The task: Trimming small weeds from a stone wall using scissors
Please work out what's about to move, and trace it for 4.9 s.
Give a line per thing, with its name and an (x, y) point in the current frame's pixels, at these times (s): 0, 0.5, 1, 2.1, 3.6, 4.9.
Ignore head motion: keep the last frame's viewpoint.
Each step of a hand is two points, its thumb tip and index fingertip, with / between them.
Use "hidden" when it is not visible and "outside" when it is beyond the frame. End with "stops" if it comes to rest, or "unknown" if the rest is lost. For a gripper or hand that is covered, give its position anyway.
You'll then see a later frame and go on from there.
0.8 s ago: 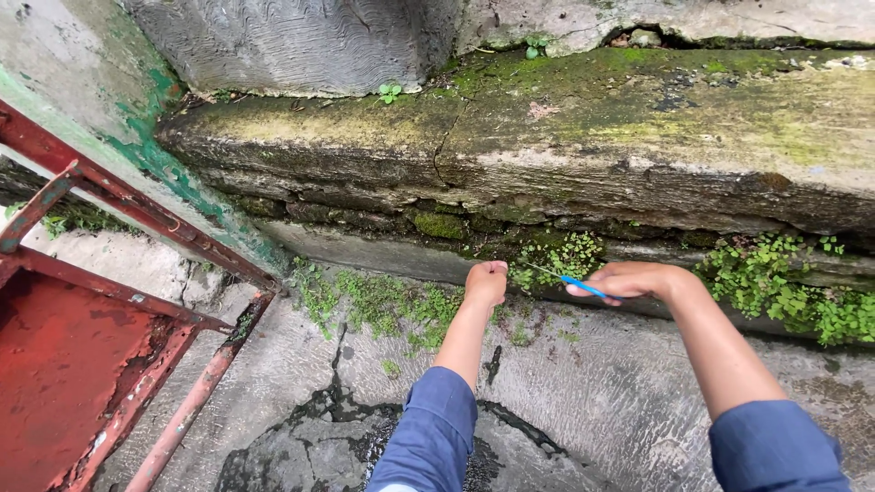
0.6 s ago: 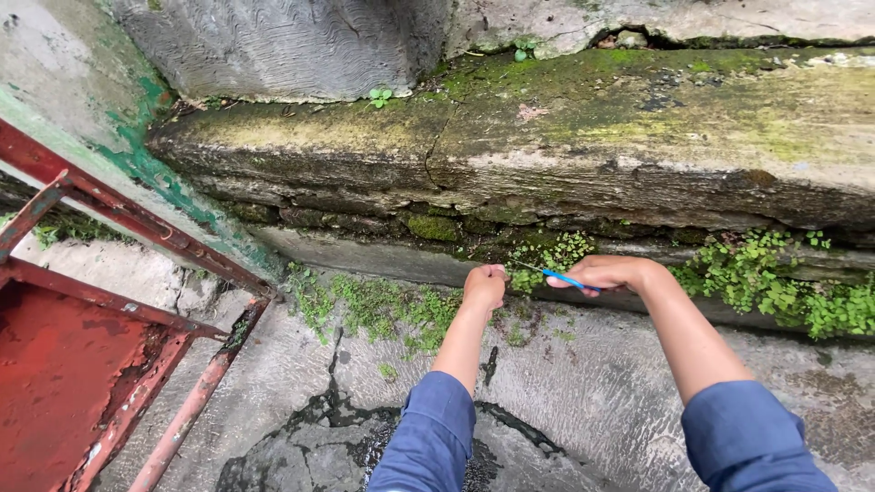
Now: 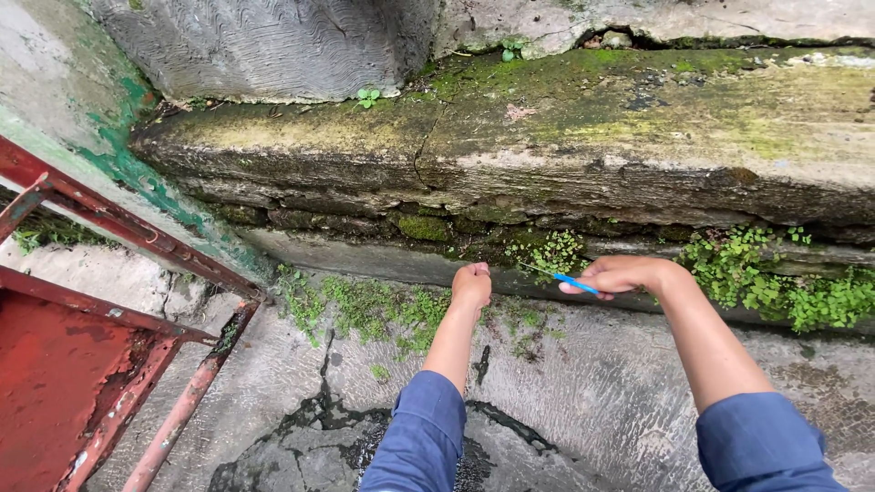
blue-handled scissors: (566, 280) (543, 270) (571, 268) (555, 267) (553, 266) (579, 273)
left hand: (483, 269)/(487, 273) (482, 271)/(489, 270) (511, 245)/(500, 252) (502, 264)/(503, 262) (498, 264)/(499, 254) (488, 264)/(495, 255)
right hand: (567, 290)/(597, 297) (544, 279)/(571, 285) (575, 278)/(608, 295) (547, 270)/(581, 291) (552, 273)/(585, 281) (569, 281)/(613, 294)

